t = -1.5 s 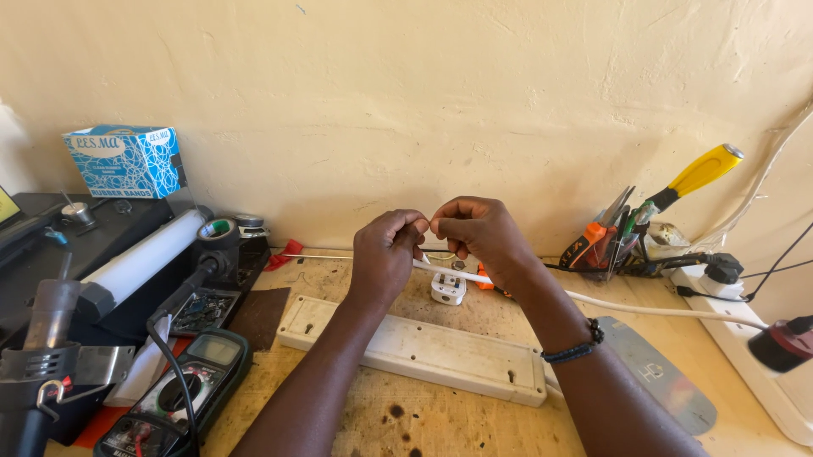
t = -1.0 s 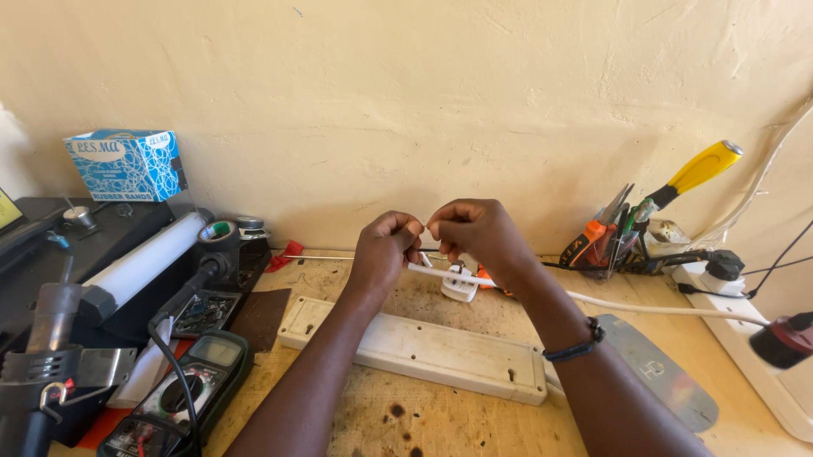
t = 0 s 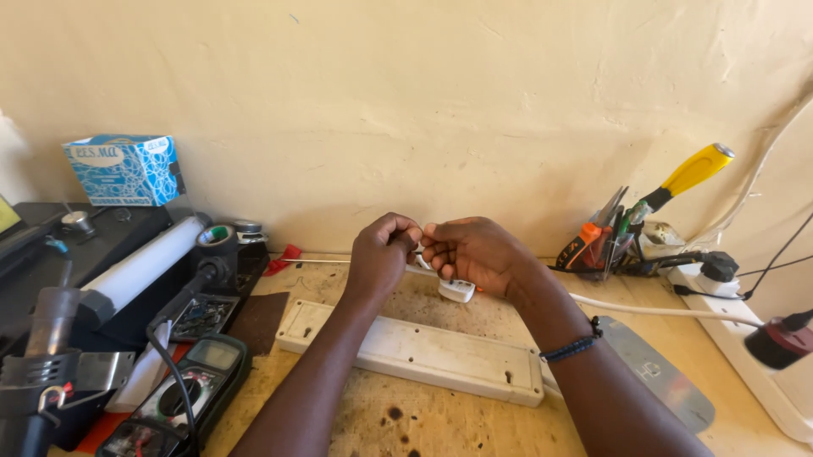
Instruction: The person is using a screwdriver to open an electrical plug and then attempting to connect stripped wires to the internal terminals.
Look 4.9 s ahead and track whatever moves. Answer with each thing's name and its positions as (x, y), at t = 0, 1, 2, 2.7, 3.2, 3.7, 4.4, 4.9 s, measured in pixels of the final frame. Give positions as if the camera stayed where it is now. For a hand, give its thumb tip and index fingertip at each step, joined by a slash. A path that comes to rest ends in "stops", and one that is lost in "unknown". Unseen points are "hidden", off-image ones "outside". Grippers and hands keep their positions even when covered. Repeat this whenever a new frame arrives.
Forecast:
white power cable with stripped red and black wires: (429, 273) (449, 280) (434, 281) (439, 281) (443, 279) (430, 281) (423, 268) (434, 281)

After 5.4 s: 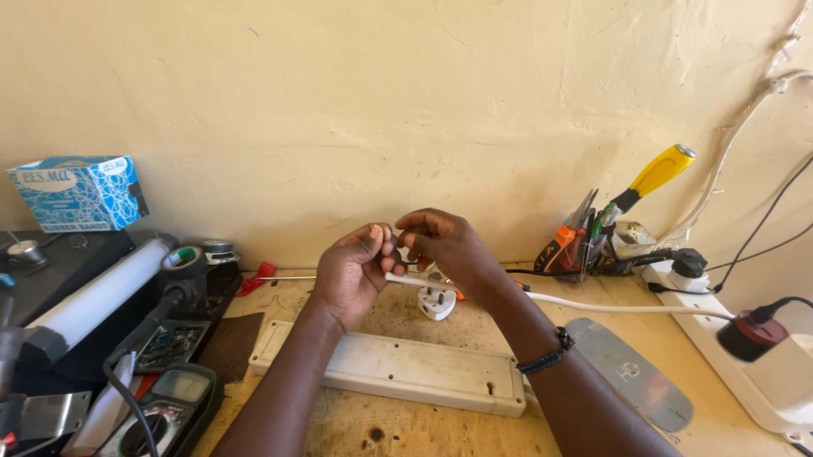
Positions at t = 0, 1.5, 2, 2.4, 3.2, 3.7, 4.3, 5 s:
white power cable with stripped red and black wires: (422, 282) (438, 287) (449, 280) (445, 293) (412, 278) (412, 280) (417, 287) (420, 300)
orange-handled pliers: (516, 287) (516, 287) (516, 287) (464, 281) (422, 247) (414, 242) (426, 249) (429, 248)
left hand: (379, 226)/(386, 236) (413, 242)/(401, 262) (400, 239)/(401, 246) (394, 235)/(389, 244) (395, 239)/(394, 240) (403, 243)/(401, 239) (410, 237)/(407, 233) (414, 237)/(407, 240)
right hand: (408, 241)/(398, 228) (415, 236)/(411, 234) (445, 247)/(438, 235) (467, 290)/(461, 277) (447, 260)/(430, 251) (439, 254)/(425, 250) (424, 255)/(426, 245) (425, 257)/(420, 245)

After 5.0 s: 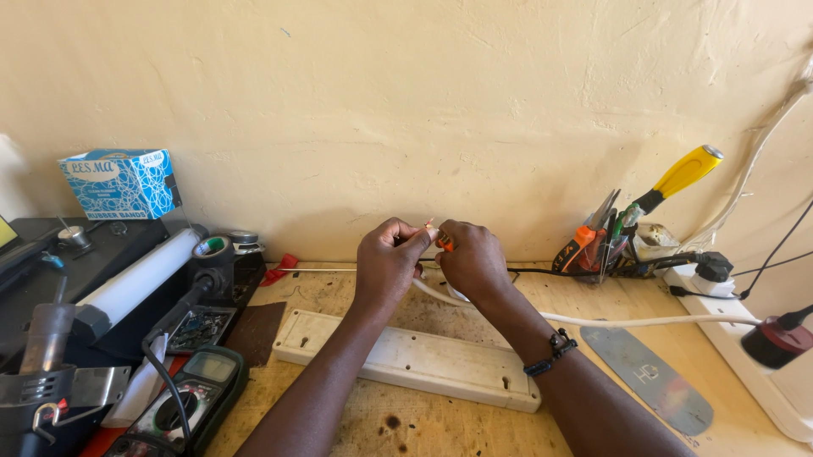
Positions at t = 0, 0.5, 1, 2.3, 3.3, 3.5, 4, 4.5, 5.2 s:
white power cable with stripped red and black wires: (437, 294) (439, 282) (436, 281) (445, 294) (437, 278) (444, 285) (440, 284) (469, 287) (465, 299)
orange-handled pliers: (447, 244) (444, 242) (441, 242) (447, 239) (436, 229) (446, 237) (449, 235) (486, 242) (535, 287)
left hand: (432, 233)/(426, 236) (420, 236)/(422, 235) (420, 236)/(424, 233) (439, 231)/(428, 237) (432, 231)/(434, 230) (437, 231)/(436, 234) (440, 230)/(435, 236) (415, 228)/(426, 228) (427, 238)/(436, 241)
right hand: (442, 254)/(438, 242) (449, 247)/(438, 242) (446, 255)/(441, 241) (453, 247)/(443, 242) (443, 247)/(442, 234) (450, 248)/(446, 237) (453, 246)/(441, 231) (488, 260)/(488, 256) (444, 227)/(440, 226)

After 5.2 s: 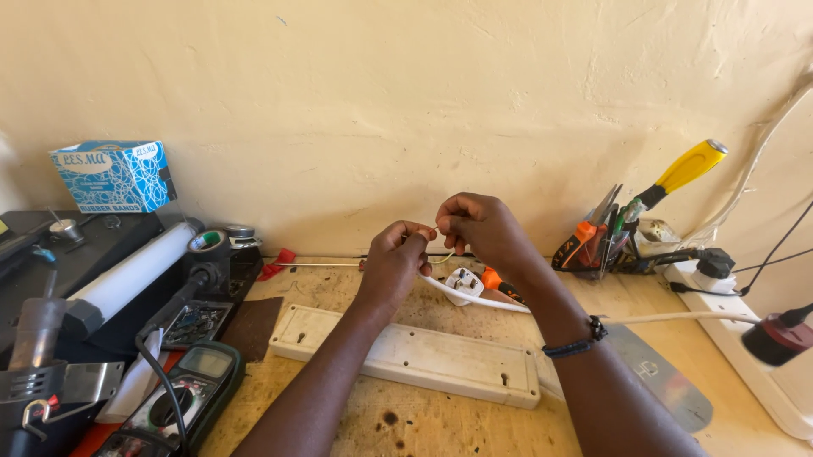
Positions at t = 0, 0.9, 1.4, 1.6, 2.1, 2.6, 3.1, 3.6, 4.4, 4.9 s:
white power cable with stripped red and black wires: (464, 296) (459, 292) (453, 280) (446, 280) (417, 269) (424, 271) (411, 269) (412, 264) (426, 270) (439, 272)
left hand: (425, 234)/(435, 237) (413, 237)/(421, 236) (411, 227)/(415, 230) (411, 226)/(414, 231) (409, 228)/(413, 229) (402, 225)/(407, 228) (407, 223)/(411, 224) (402, 225)/(406, 224) stops
right hand: (443, 223)/(439, 221) (424, 231)/(418, 211) (440, 220)/(438, 233) (428, 229)/(422, 206) (420, 232)/(418, 244) (411, 235)/(407, 216) (424, 222)/(421, 231) (416, 223)/(412, 233) (415, 224)/(415, 230) (431, 216)/(429, 214)

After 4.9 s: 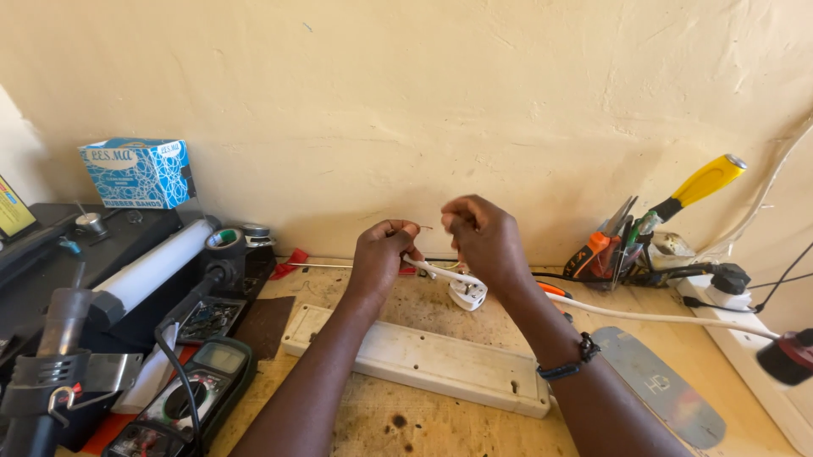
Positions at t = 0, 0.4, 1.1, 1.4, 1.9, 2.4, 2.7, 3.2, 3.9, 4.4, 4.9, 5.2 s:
white power cable with stripped red and black wires: (451, 275) (438, 272) (458, 278) (455, 276) (442, 273) (446, 275) (448, 278) (447, 276) (436, 270) (449, 291) (435, 272) (445, 281)
left hand: (414, 228)/(418, 228) (417, 227)/(422, 228) (424, 234)/(427, 234) (429, 238)/(431, 234) (440, 236)/(434, 228) (433, 237)/(431, 230) (431, 239)/(432, 237) (427, 232)/(432, 233) (424, 235)/(429, 238) (426, 248)/(435, 253) (421, 235)/(430, 240) (424, 243)/(429, 247)
right hand: (445, 220)/(443, 218) (434, 225)/(433, 232) (437, 235)/(435, 227) (441, 236)/(438, 239) (439, 228)/(438, 231) (441, 233)/(437, 234) (439, 235)/(438, 239) (440, 233)/(435, 233) (437, 236)/(434, 246) (431, 252)/(435, 259) (432, 237)/(429, 246) (428, 254)/(431, 252)

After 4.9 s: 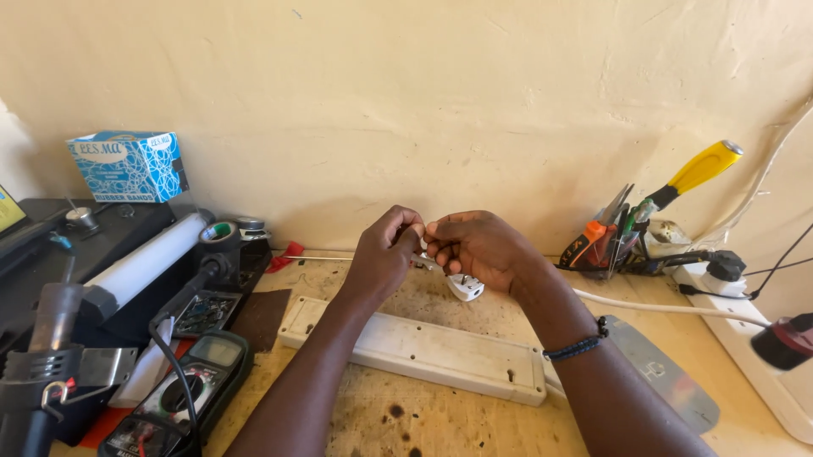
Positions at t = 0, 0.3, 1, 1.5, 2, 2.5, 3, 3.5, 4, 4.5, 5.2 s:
white power cable with stripped red and black wires: (432, 264) (443, 274) (431, 272) (440, 279) (474, 279) (425, 265) (412, 223) (393, 283) (367, 304) (415, 302) (467, 291)
white three-pin plug: (465, 287) (465, 287) (465, 287) (465, 287) (459, 290) (441, 283) (440, 281) (433, 283) (425, 287) stops
small red tool with metal end: (410, 261) (410, 261) (410, 261) (410, 261) (410, 261) (410, 261) (410, 261) (410, 261) (410, 261) (411, 254) (566, 182)
left hand: (417, 227)/(427, 232) (421, 235)/(426, 240) (418, 234)/(425, 240) (417, 237)/(429, 242) (401, 210)/(404, 216) (302, 193)/(305, 197) (358, 186)/(368, 188) (285, 176)/(304, 195) (361, 209)/(349, 235) (375, 209)/(385, 238) (429, 228)/(440, 218)
right hand: (428, 229)/(426, 238) (425, 246)/(428, 244) (425, 232)/(425, 248) (420, 242)/(423, 241) (463, 276)/(455, 267) (447, 258)/(438, 250) (434, 235)/(424, 234) (430, 304)/(429, 273) (397, 254)/(391, 251) (411, 265)/(407, 259) (455, 222)/(452, 205)

